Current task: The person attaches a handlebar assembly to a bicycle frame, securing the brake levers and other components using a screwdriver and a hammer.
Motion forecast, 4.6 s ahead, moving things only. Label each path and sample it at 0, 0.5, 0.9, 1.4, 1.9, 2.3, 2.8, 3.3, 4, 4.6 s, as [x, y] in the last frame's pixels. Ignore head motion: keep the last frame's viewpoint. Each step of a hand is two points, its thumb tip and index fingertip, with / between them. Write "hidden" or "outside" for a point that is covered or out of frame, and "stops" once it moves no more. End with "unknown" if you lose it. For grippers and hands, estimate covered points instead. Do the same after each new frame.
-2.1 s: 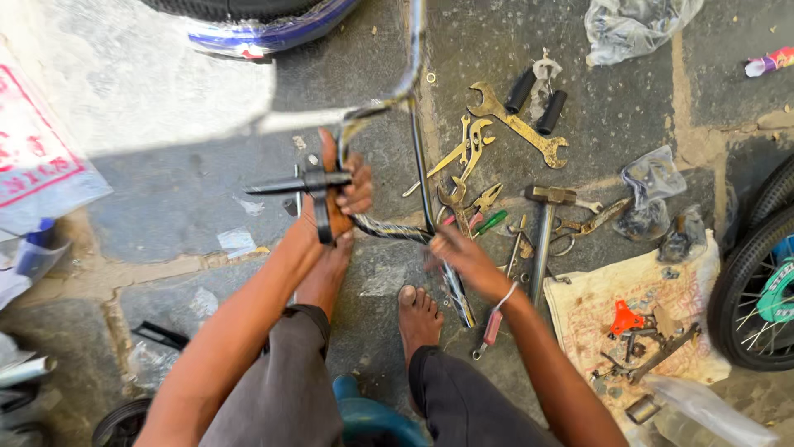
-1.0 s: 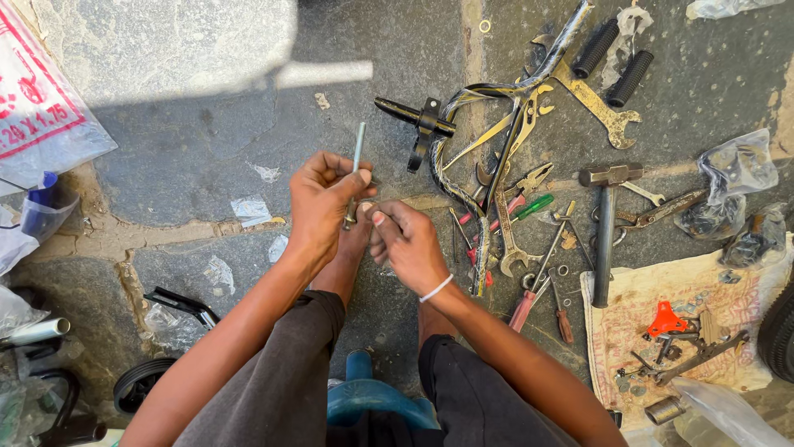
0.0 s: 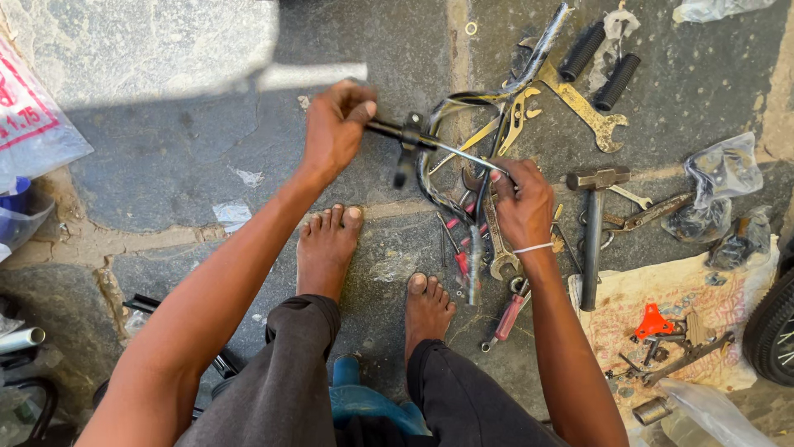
black bicycle handlebar with stem: [432, 143] [431, 154] [423, 157] [423, 158] [421, 159] [420, 159] [423, 169] stops
long silver stem bolt: [471, 158] [433, 156] [425, 159] [427, 160] [428, 161] [426, 163] [429, 171] stops
small dark wedge nut: [318, 132] [329, 153] [342, 162] [343, 163] [346, 165] [346, 164] [348, 168] stops
left hand: [370, 107]/[371, 100] [319, 153]/[321, 143] [335, 159]/[344, 150] [332, 158]/[341, 150] [336, 160]/[344, 154] [335, 161]/[342, 155] [336, 163]/[343, 159] stops
right hand: [494, 175]/[495, 159] [444, 155]/[442, 147] [439, 159]/[437, 150] [440, 162]/[438, 152] [441, 149]/[440, 167] [447, 180]/[433, 169] [443, 186]/[432, 183] [439, 161]/[435, 179] [437, 173]/[434, 186] [434, 171]/[433, 174]

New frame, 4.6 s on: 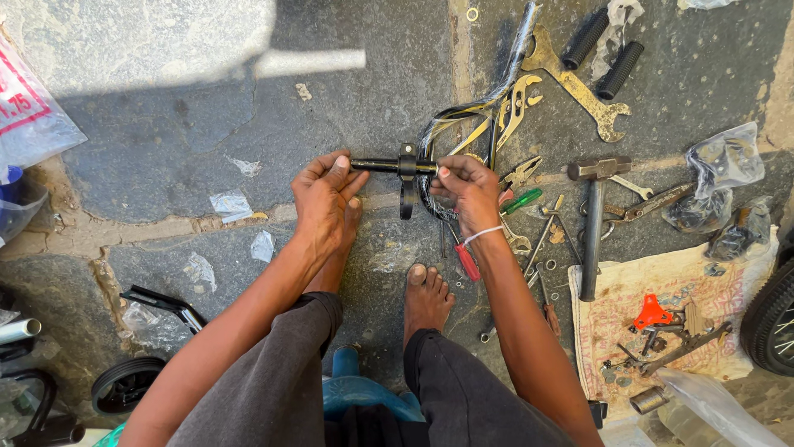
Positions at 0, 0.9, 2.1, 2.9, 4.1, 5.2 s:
left hand: [342, 158]/[348, 155] [350, 135]/[350, 126] unknown
right hand: [442, 163]/[441, 167] [508, 164]/[496, 176] unknown

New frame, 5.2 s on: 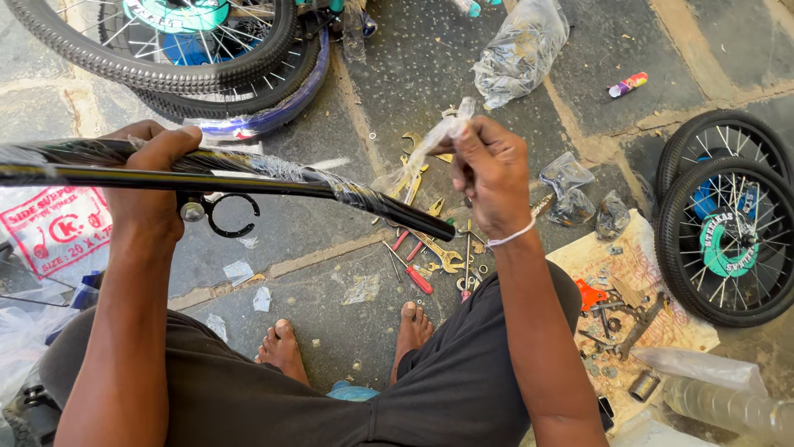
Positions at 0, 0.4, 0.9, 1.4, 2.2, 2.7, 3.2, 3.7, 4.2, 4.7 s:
black bicycle handlebar with stem: [198, 168] [180, 148] [230, 155] [335, 159] [487, 140] [481, 136] [476, 133] [477, 134] [473, 140] [476, 143]
strip of clear plastic wrap: [432, 143] [409, 221] [391, 240] [374, 259] stops
strip of clear plastic wrap: hidden hidden hidden [108, 174] [331, 179] [336, 180] [334, 180] [337, 179] [340, 203] [350, 211]
left hand: [184, 126]/[176, 147] [163, 118]/[162, 130] [194, 131]/[235, 150] [308, 147]/[330, 160] [309, 199]/[313, 167] [301, 176]/[302, 178] [303, 170]/[305, 174] [302, 174]/[308, 174] [314, 204]/[319, 197] [320, 213]/[327, 213]
right hand: [460, 132]/[445, 140] [427, 197]/[419, 151] [325, 208]/[338, 181] [364, 138]/[362, 152] [534, 123]/[531, 118] [534, 125]/[538, 117] [532, 122]/[537, 114] [534, 121]/[539, 114] [526, 125]/[532, 120] [514, 128]/[523, 122]

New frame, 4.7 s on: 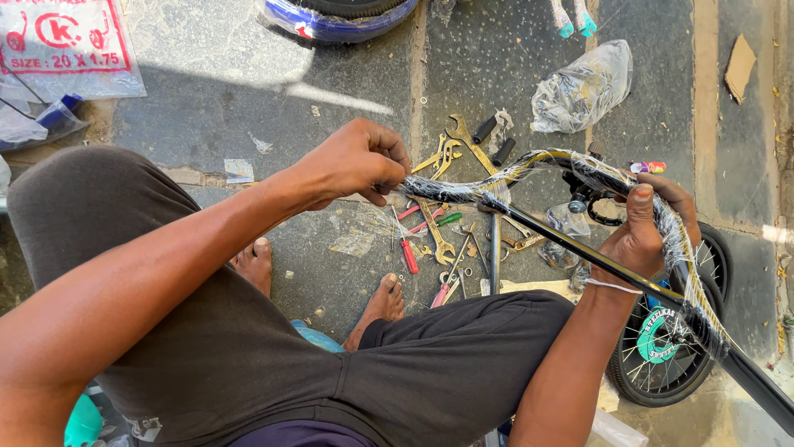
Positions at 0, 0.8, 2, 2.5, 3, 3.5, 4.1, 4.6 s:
black bicycle handlebar with stem: [608, 184] [603, 179] [591, 174] [590, 172] [581, 171] [577, 170] [574, 171] [580, 182]
strip of clear plastic wrap: [431, 189] [432, 155] [442, 131] [444, 125] [444, 122] [452, 116] [448, 109] [468, 138]
left hand: [399, 176]/[404, 179] [415, 168]/[428, 147] [424, 146]/[412, 125] [418, 141]/[422, 106] [425, 141]/[426, 104] [424, 118]/[423, 91] [412, 111]/[430, 67] [441, 150]/[433, 152]
right hand: [647, 185]/[650, 181] [651, 185]/[650, 181] [630, 174]/[628, 174] [636, 176]/[636, 177] [626, 173]/[626, 175] [614, 168]/[608, 173] [601, 171]/[601, 174] [607, 174]/[604, 182]

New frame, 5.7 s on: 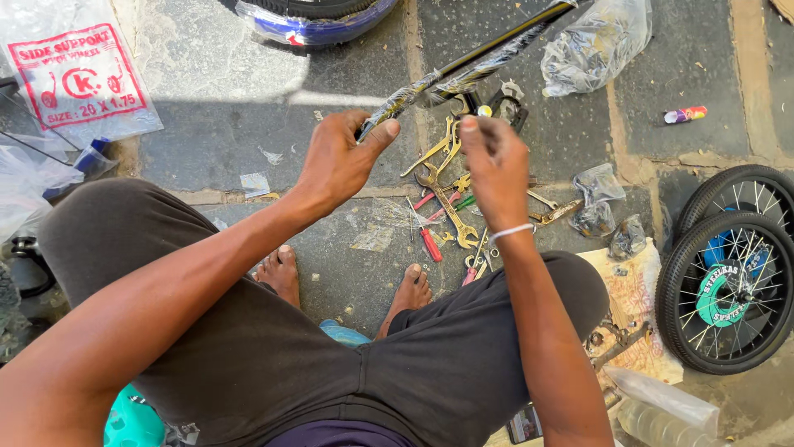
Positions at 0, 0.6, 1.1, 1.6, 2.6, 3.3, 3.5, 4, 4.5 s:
black bicycle handlebar with stem: [478, 72] [555, 82] [584, 102] [591, 130] [575, 109] [593, 126] [582, 123] [604, 127] [597, 127]
strip of clear plastic wrap: [387, 112] [404, 138] [420, 144] [437, 130] [436, 167] [450, 159] [446, 182] [436, 208] [455, 171]
left hand: [396, 125]/[370, 152] [407, 159]/[398, 146] [416, 174]/[426, 124] [422, 150]/[420, 135] [429, 179]/[418, 173] [443, 170]/[448, 149] [440, 190]/[433, 174] [425, 236]/[406, 227] [447, 173]/[457, 148]
right hand: [474, 119]/[475, 122] [463, 63]/[437, 88] [523, 67]/[510, 93] [515, 74]/[497, 110] [516, 69]/[507, 106] [562, 76]/[539, 107] [543, 79]/[525, 110] [579, 80]/[555, 103] [565, 84]/[543, 100]

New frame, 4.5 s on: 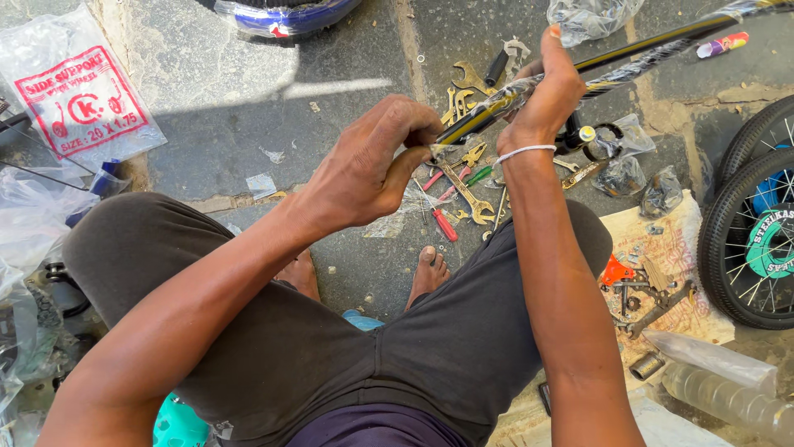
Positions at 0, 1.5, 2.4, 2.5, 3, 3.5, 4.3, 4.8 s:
black bicycle handlebar with stem: [602, 77] [528, 58] [581, 78] [558, 98] [291, 239] [319, 242] [283, 275] [288, 236]
strip of clear plastic wrap: [437, 149] [361, 87] [214, 131] [214, 131] hidden hidden hidden hidden
clear plastic bag of small parts: [620, 137] [620, 137] [620, 137] [620, 137] [620, 137] [620, 137] [620, 137] [542, 71]
left hand: [426, 153]/[430, 125] [355, 67]/[362, 78] [404, 171]/[395, 120] [430, 161]/[423, 117] [278, 237]/[288, 232] [262, 234]/[276, 234] [255, 246]/[244, 249] [318, 230]/[314, 223]
right hand: [561, 31]/[538, 53] [469, 48]/[440, 107] [548, 34]/[469, 73] [506, 53]/[425, 92] outside/[399, 417] [482, 247]/[475, 240] [556, 176]/[568, 169] [571, 157]/[573, 152]

